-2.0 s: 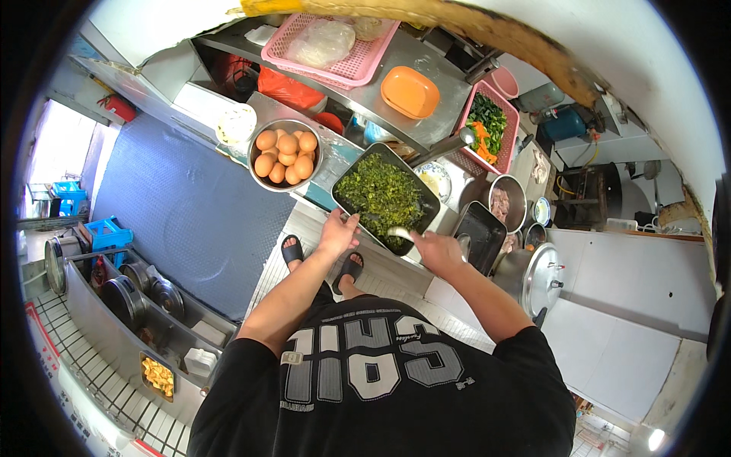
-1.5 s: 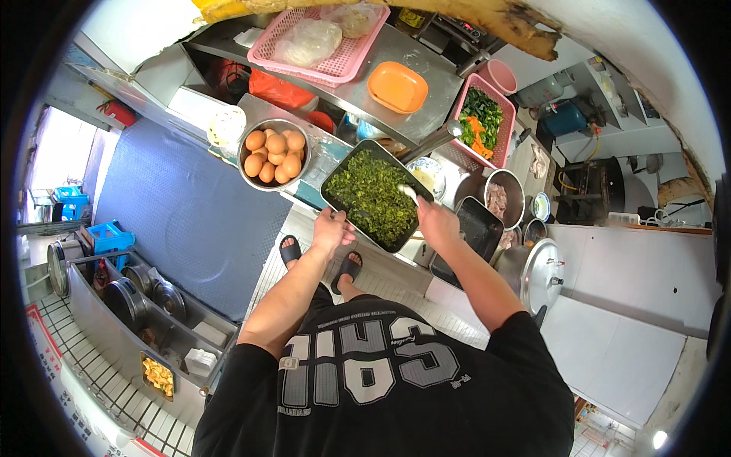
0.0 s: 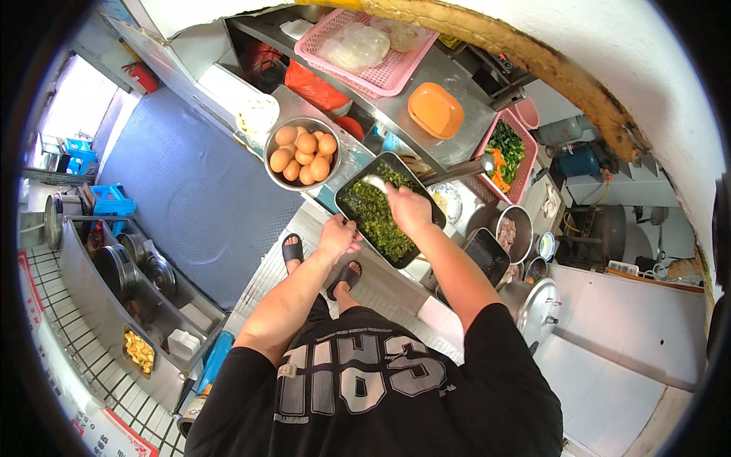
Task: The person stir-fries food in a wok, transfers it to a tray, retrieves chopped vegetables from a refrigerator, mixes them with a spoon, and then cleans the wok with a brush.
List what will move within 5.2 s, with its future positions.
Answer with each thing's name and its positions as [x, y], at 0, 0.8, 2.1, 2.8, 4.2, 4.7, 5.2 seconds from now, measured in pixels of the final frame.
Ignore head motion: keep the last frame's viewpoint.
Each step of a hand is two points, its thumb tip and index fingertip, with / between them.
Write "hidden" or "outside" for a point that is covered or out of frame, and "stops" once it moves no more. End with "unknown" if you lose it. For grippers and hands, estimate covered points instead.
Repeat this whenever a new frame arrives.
white soup spoon: [376, 183] [395, 205] [398, 226] [374, 188] [404, 201] [416, 201] [330, 143]
left hand: [353, 223]/[355, 224] [352, 222]/[352, 224] [351, 222]/[353, 225] [350, 221]/[351, 222] [351, 219]/[351, 222] [353, 219]/[357, 231] [357, 221]/[364, 236]
right hand: [393, 208]/[390, 197] [413, 228]/[411, 214] [418, 241]/[405, 227] [407, 206]/[395, 193] [422, 218]/[419, 205] [431, 222]/[429, 221] [354, 165]/[348, 164]

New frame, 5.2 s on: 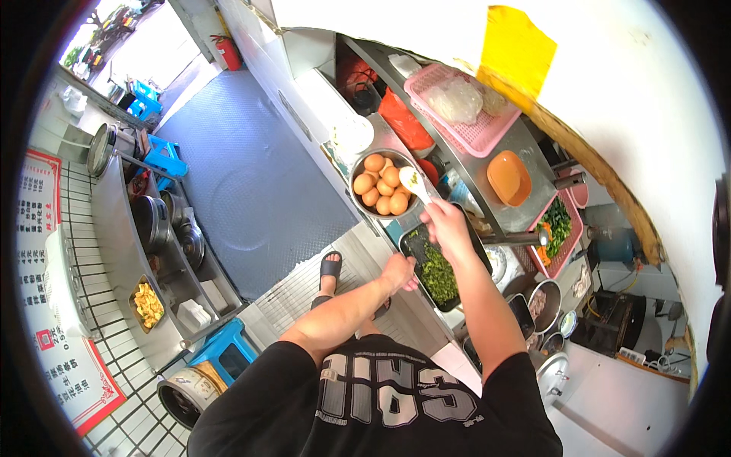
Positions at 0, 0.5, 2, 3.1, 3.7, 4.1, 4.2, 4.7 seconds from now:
metal tray of chopped greens: [440, 266] [422, 266] [133, 353] [138, 330] stops
white soup spoon: [413, 183] [369, 139] hidden hidden hidden hidden hidden hidden
left hand: [413, 259]/[415, 274] [397, 264]/[398, 282] [148, 373]/[153, 368] [152, 347]/[155, 345] [174, 357]/[184, 358] [182, 353]/[192, 343] stops
right hand: [430, 209]/[424, 206] [397, 130]/[395, 138] [233, 294]/[241, 293] [182, 285]/[187, 274] [179, 287]/[188, 283] [216, 307]/[226, 309] [217, 301]/[227, 302] [219, 289]/[230, 287]

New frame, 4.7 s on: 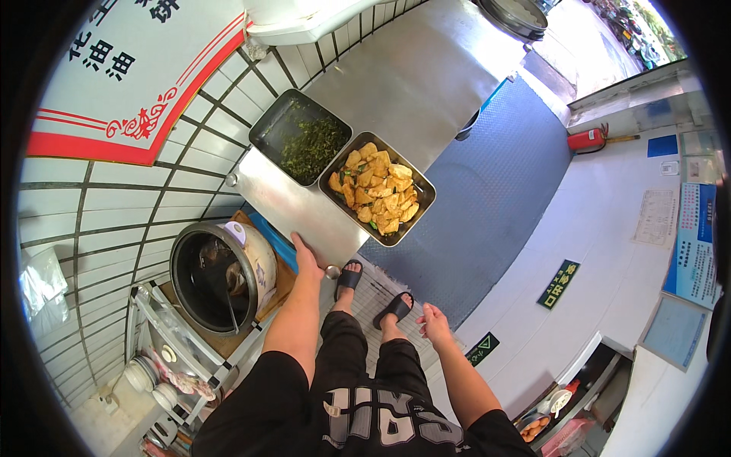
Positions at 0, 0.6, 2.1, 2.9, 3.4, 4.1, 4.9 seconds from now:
left hand: [292, 232]/[311, 234] [299, 238]/[316, 237] [291, 263]/[292, 269] [293, 266]/[300, 272] [323, 267]/[315, 271] [372, 239]/[373, 231] [401, 263]/[372, 266]
right hand: [425, 305]/[423, 305] [423, 299]/[419, 299] [468, 97]/[455, 105] [467, 102]/[453, 109] [449, 147]/[448, 155] [409, 175]/[412, 175] [434, 224]/[435, 221]

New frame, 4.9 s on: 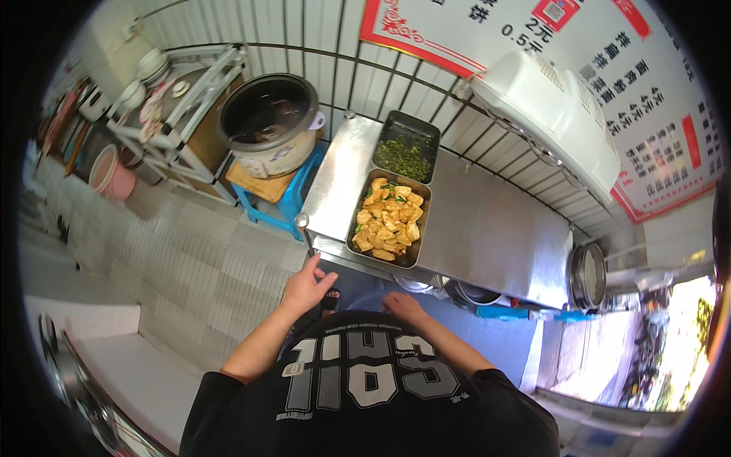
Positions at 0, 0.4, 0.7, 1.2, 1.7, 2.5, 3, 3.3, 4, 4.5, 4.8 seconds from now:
steel rice cooker lid with black handle: hidden hidden hidden hidden hidden [85, 88] [85, 88] [85, 88] [103, 85] [120, 47] [122, 50]
left hand: [336, 278]/[320, 256] [322, 321]/[308, 297] [270, 353]/[248, 345] [243, 341]/[219, 341] [211, 379]/[212, 383] [162, 355]/[170, 364] [85, 280]/[90, 289] [68, 226]/[73, 234] [72, 273]/[75, 279] [41, 229]/[43, 235] [50, 206]/[52, 212]
right hand: [382, 298]/[383, 300] [362, 338]/[371, 337] [402, 355]/[403, 351] [320, 336]/[327, 335] [268, 298]/[279, 299] [160, 209]/[164, 210] [170, 213]/[175, 217] [142, 193]/[146, 194] [106, 70]/[108, 65] [111, 47]/[115, 45] [108, 49]/[112, 46]

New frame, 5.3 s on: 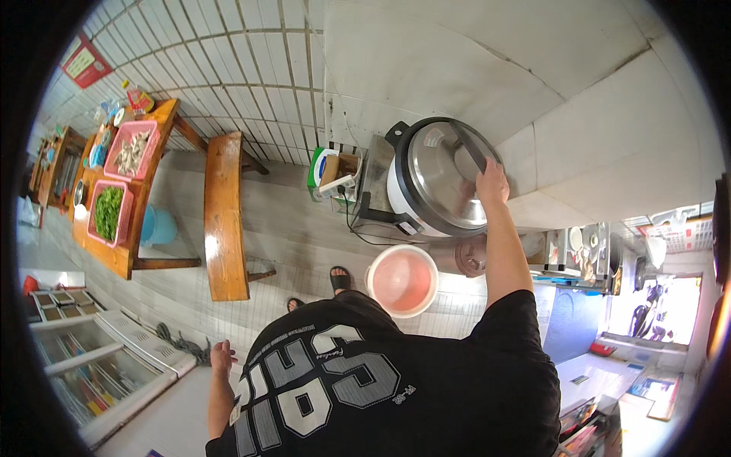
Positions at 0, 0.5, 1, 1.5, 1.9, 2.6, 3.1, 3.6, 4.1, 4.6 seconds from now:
steel rice cooker lid with black handle: [455, 174] [469, 178] [475, 187] stops
left hand: [228, 340]/[230, 343] [239, 293]/[237, 298] [258, 245]/[251, 245] [365, 336]/[357, 326] [388, 417]/[387, 407] outside outside outside outside outside
right hand: [485, 173]/[492, 160] [455, 175]/[474, 160] [341, 396]/[343, 395] [315, 437]/[314, 433] outside outside outside outside outside outside

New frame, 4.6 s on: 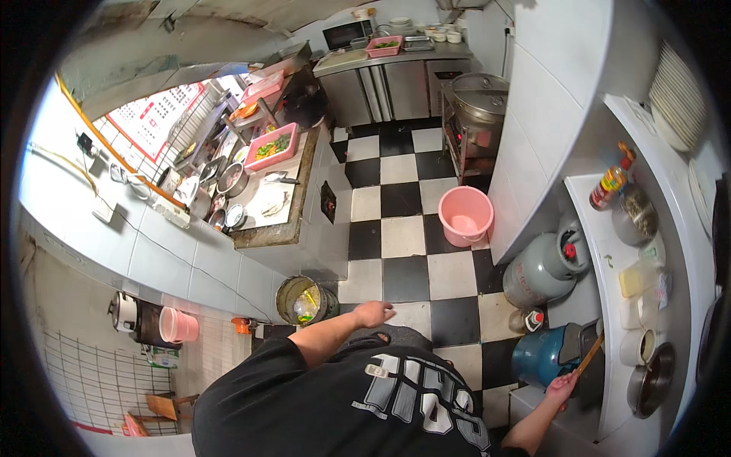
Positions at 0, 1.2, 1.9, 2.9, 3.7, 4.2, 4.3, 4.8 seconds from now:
white water scoop with wooden handle: [591, 348] outside outside outside outside outside outside outside
left hand: [392, 314]/[388, 309] [362, 443]/[359, 425] unknown
right hand: [577, 374]/[573, 374] outside outside outside stops

